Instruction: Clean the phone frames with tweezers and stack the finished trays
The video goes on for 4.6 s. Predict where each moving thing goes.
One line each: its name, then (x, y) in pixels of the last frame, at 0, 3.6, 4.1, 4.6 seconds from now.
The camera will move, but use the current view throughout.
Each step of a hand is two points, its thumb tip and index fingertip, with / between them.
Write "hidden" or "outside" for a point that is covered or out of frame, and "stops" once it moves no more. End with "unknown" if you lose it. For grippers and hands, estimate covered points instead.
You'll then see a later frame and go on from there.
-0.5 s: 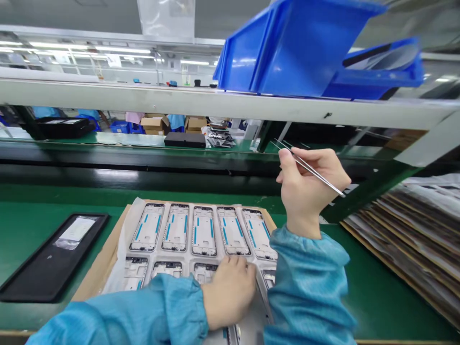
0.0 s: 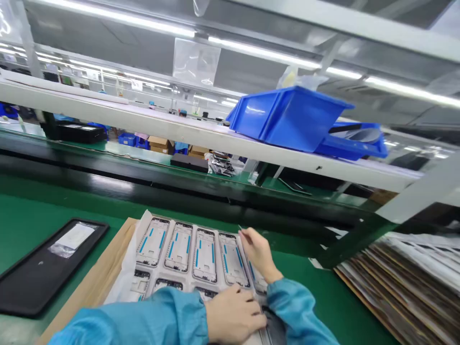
metal tweezers: (246, 237) hidden hidden (177, 253)
left hand: (259, 332)/(259, 322) (121, 253)/(119, 252) (123, 251)/(121, 253) (119, 247)/(127, 231)

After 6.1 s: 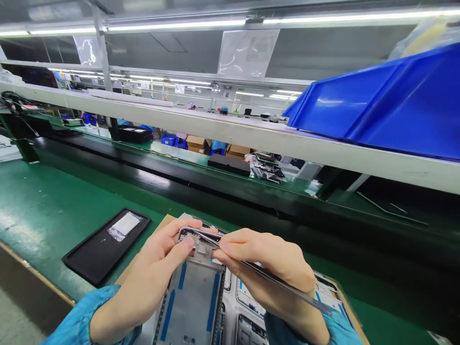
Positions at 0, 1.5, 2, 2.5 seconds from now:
metal tweezers: (262, 273) hidden hidden outside
phone frame with blue strips: (193, 292) (174, 276) (210, 268) outside
left hand: (198, 233)/(205, 224) (180, 219)/(183, 218) (211, 219)/(210, 219) (294, 333)/(296, 321)

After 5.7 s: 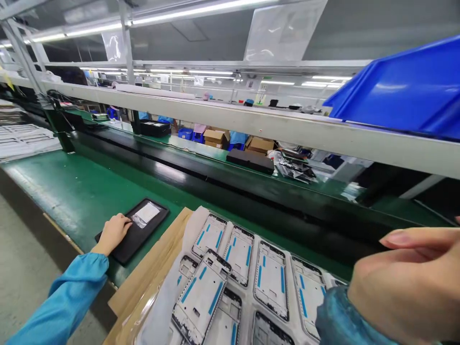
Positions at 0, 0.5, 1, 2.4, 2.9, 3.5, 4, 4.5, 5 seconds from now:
metal tweezers: hidden hidden hidden hidden hidden (261, 313) (408, 337) (332, 290) (272, 277)
phone frame with blue strips: (201, 297) (201, 297) (201, 297) (201, 297) (201, 297) (201, 297) (200, 299) (208, 273) (191, 288)
left hand: (133, 225)/(130, 223) (124, 220)/(124, 233) (180, 203)/(175, 208) (181, 265)/(174, 231) (187, 262)/(176, 237) (189, 257)/(179, 236) (216, 270)/(209, 260) (217, 227)/(216, 221) (207, 227)/(215, 224)

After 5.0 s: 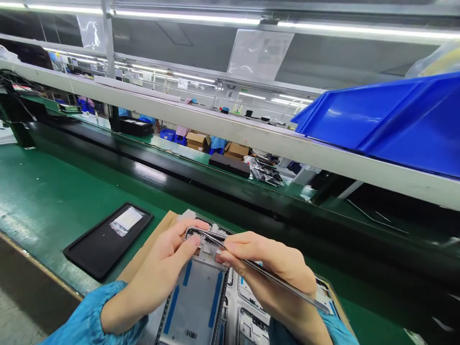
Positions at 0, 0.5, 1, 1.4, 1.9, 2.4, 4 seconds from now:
metal tweezers: (266, 275) (269, 288) (264, 301) (263, 306) (270, 309) (278, 314) (275, 312)
phone frame with blue strips: (194, 295) (194, 294) (194, 301) (197, 305) (194, 304) (200, 304) (204, 307)
left hand: (203, 231)/(209, 227) (206, 232)/(207, 234) (205, 236)/(206, 235) (205, 239)/(207, 239) (208, 237)/(208, 238) (206, 239)/(207, 236) (214, 242)/(216, 240)
right hand: (224, 255)/(225, 261) (223, 262)/(220, 265) (235, 281)/(232, 284) (234, 280)/(229, 281) unknown

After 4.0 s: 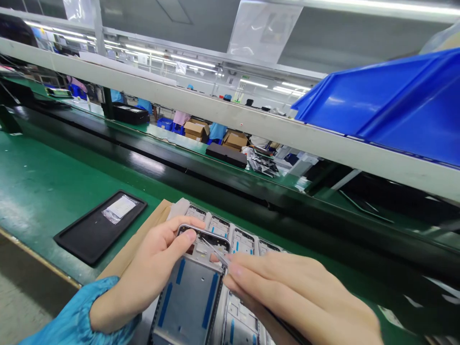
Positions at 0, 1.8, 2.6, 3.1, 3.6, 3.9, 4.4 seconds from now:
phone frame with blue strips: (188, 292) (192, 297) (195, 301) (191, 298) (192, 299) stops
left hand: (201, 229)/(204, 228) (203, 233)/(206, 234) (208, 235)/(206, 235) (206, 233)/(207, 237) (206, 234)/(205, 234) (204, 234)/(206, 235) (207, 236)/(207, 235)
right hand: (243, 282)/(230, 275) (239, 285)/(229, 276) (241, 278)/(229, 273) (234, 268)/(228, 269) unknown

